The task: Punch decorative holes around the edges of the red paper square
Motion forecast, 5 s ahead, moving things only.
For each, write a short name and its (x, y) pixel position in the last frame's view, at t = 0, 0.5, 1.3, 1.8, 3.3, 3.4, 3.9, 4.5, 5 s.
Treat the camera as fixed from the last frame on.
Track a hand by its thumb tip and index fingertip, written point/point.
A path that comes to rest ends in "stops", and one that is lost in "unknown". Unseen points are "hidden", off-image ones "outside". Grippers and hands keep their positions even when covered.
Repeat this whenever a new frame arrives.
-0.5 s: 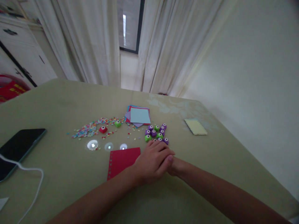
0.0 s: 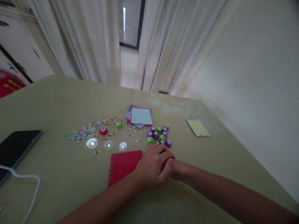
red craft punch: (103, 131) (103, 131) (103, 131) (114, 131) (150, 166) (150, 166) (147, 166) stops
left hand: (171, 161)/(175, 161) (152, 159)/(160, 151) (131, 187)/(136, 161) (128, 185)/(134, 162) (131, 187)/(135, 159) (131, 187)/(135, 159) (132, 190)/(138, 161) (133, 194)/(139, 163) (133, 193)/(140, 163)

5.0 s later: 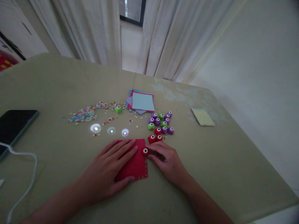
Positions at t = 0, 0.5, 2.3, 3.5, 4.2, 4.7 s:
red craft punch: (146, 152) (146, 152) hidden (155, 151) hidden hidden
green craft punch: (119, 110) (119, 110) (119, 110) (119, 110) (119, 110) (128, 114)
left hand: (132, 175)/(140, 148) (133, 175)/(140, 147) (178, 157)/(181, 151) (130, 167)/(136, 148) (126, 169)/(136, 146) (127, 170)/(133, 144)
right hand: (148, 154)/(144, 147) (148, 155)/(144, 147) (170, 158)/(163, 143) (151, 154)/(149, 149) (139, 123)/(137, 122) (126, 119)/(126, 114)

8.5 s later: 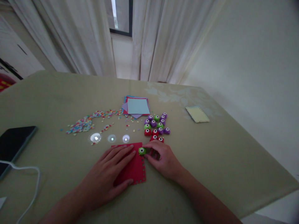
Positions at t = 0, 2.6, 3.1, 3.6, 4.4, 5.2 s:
red paper square: (128, 164) (128, 164) (128, 164) (128, 164) (121, 168) (125, 161)
green craft punch: (142, 151) hidden hidden hidden (145, 145) (148, 141)

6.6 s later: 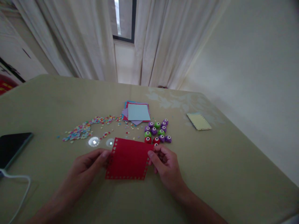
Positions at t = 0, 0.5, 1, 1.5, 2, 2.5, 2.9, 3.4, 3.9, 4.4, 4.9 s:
red paper square: (130, 160) (124, 159) (112, 169) (121, 182) (126, 192) (126, 192) (126, 192) (126, 192) (122, 201) (115, 206) (115, 205)
bunch of purple, green and red craft punches: (158, 132) (158, 132) (158, 132) (158, 132) (158, 132) (162, 137) (163, 139) (159, 140) (143, 144) (133, 144) (131, 139)
left hand: (110, 154)/(115, 156) (111, 152)/(111, 152) (106, 155)/(107, 156) (123, 178)/(126, 163) (156, 166)/(155, 138) (170, 151)/(166, 125) (170, 155)/(165, 127) (163, 148)/(165, 133) (147, 150)/(148, 137) (141, 153)/(138, 133) (137, 143)/(137, 134)
right hand: (148, 151)/(150, 157) (151, 148)/(151, 153) (145, 155)/(145, 143) (141, 152)/(145, 133) (162, 117)/(161, 113) (161, 117)/(154, 117) (159, 119)/(153, 120) (154, 121)/(149, 124) (130, 127)/(130, 124) (140, 119)/(130, 122) (143, 115)/(137, 121)

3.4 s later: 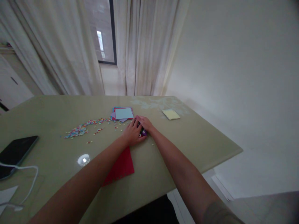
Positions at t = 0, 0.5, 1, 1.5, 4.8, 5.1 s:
red paper square: (120, 167) (115, 174) (109, 179) stops
bunch of purple, green and red craft punches: (142, 131) (129, 135) (121, 135) (119, 133) hidden hidden
left hand: (145, 135)/(145, 124) (133, 137)/(132, 128) (128, 140)/(124, 126) (125, 134)/(124, 128) unknown
right hand: (135, 116)/(133, 120) (117, 122)/(118, 121) (123, 113)/(118, 119) (126, 112)/(123, 118) unknown

